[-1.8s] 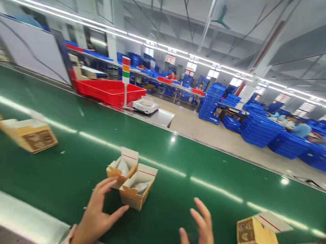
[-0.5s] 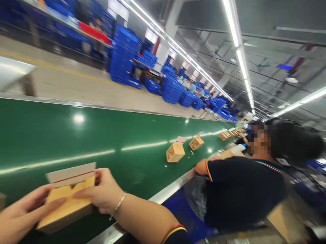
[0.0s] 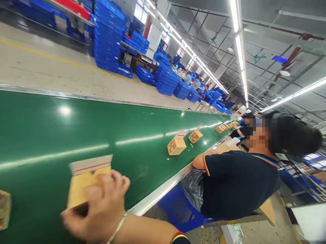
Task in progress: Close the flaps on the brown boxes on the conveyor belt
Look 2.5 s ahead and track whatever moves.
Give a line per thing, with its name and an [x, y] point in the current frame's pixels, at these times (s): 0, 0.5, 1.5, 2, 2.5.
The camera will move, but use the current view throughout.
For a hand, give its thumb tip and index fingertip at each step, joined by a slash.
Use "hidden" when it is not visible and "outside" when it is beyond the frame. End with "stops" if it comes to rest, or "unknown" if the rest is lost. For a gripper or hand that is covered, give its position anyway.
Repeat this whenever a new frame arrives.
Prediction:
brown cardboard box: [89, 188] [159, 143] stops
brown cardboard box: [4, 210] [4, 210] [90, 171] [101, 159] [101, 159]
right hand: [66, 213]/[84, 195] [87, 201]/[96, 171] [96, 158]/[106, 151] [94, 203]/[109, 180] outside

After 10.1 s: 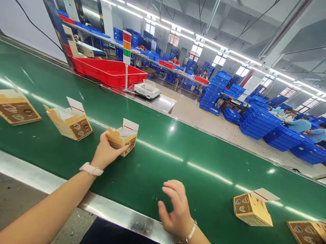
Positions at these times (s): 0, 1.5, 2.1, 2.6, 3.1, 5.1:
brown cardboard box: hidden [156, 175] [177, 178] [217, 198] [235, 201] [278, 224]
brown cardboard box: [72, 124] [72, 124] [99, 133] [125, 151] [153, 170] [205, 197]
right hand: [165, 200]/[163, 188] [164, 169]/[167, 158] [182, 185]/[185, 178] [217, 197]/[226, 194] [224, 193]/[243, 199] [224, 220]/[237, 217]

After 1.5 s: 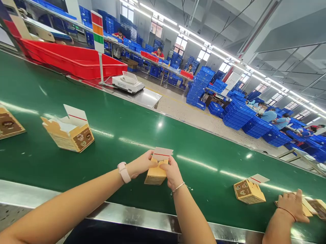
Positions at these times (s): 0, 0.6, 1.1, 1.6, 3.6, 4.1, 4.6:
brown cardboard box: [157, 172] [178, 172] [213, 184] [226, 183] [261, 195] stops
brown cardboard box: [70, 134] [90, 137] [124, 154] [155, 168] [207, 185] stops
brown cardboard box: [8, 124] [8, 124] [8, 124] [8, 124] [8, 124] [146, 175] [162, 181]
left hand: [160, 163]/[160, 155] [114, 137]/[64, 131] unknown
right hand: [161, 165]/[162, 155] [179, 177]/[182, 171] [210, 183]/[217, 179] [215, 178]/[230, 181] [218, 200]/[228, 195] [134, 196]/[145, 169] [195, 178]/[192, 171]

